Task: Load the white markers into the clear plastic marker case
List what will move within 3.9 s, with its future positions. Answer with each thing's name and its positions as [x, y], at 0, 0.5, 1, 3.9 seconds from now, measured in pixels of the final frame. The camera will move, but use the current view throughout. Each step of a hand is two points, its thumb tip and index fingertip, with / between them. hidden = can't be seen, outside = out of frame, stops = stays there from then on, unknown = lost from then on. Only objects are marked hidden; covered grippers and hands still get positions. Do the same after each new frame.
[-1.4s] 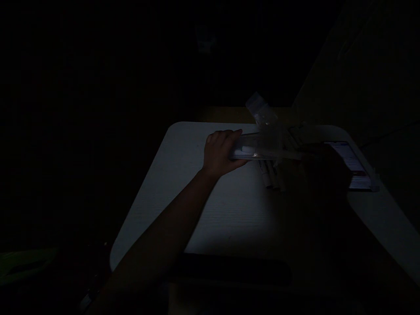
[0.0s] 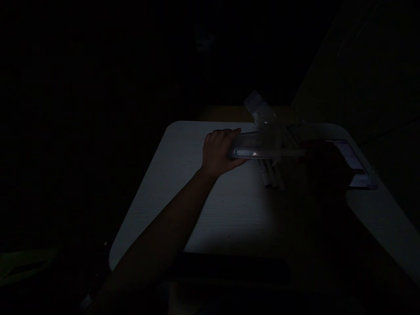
white marker: [271, 152] [266, 153] [263, 153] [250, 153]
right hand: [308, 152]/[300, 143] [302, 155]/[294, 147] [296, 157]/[288, 147] [273, 169]/[274, 158]

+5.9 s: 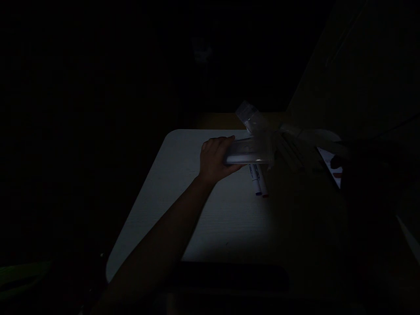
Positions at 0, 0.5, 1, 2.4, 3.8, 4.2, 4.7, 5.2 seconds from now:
white marker: hidden hidden [308, 156] [268, 161] [254, 164] [252, 164] stops

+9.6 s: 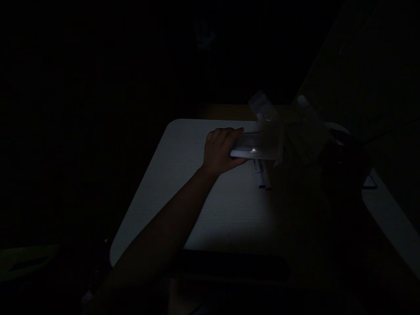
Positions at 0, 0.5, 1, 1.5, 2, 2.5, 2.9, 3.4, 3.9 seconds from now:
white marker: [316, 123] [305, 129] [294, 136] [284, 142] [276, 148] [275, 148] [273, 148] [269, 148] [264, 148]

